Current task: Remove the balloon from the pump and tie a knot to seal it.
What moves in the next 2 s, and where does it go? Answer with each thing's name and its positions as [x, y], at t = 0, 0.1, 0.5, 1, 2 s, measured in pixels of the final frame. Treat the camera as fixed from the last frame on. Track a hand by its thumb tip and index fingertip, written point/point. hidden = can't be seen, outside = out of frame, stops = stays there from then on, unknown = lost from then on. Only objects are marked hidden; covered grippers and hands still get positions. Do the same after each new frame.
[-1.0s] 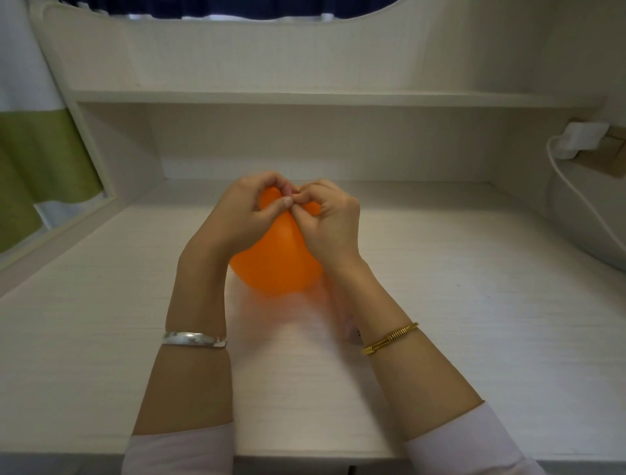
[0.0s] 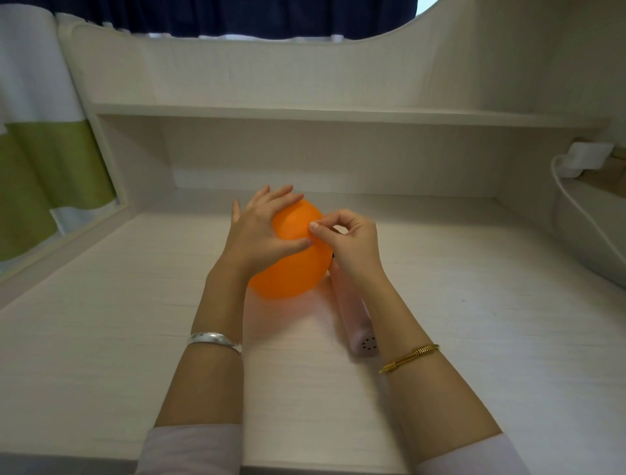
orange balloon: [289, 249] [289, 246] [292, 240] [296, 238] [297, 251]
left hand: [315, 236]/[301, 188] [312, 238]/[289, 181] [307, 250]/[271, 184] [310, 269]/[275, 185] [270, 237]/[278, 177]
right hand: [309, 225]/[314, 229] [309, 227]/[313, 232] [304, 234]/[312, 222] [330, 220]/[335, 200] [331, 211]/[340, 199]

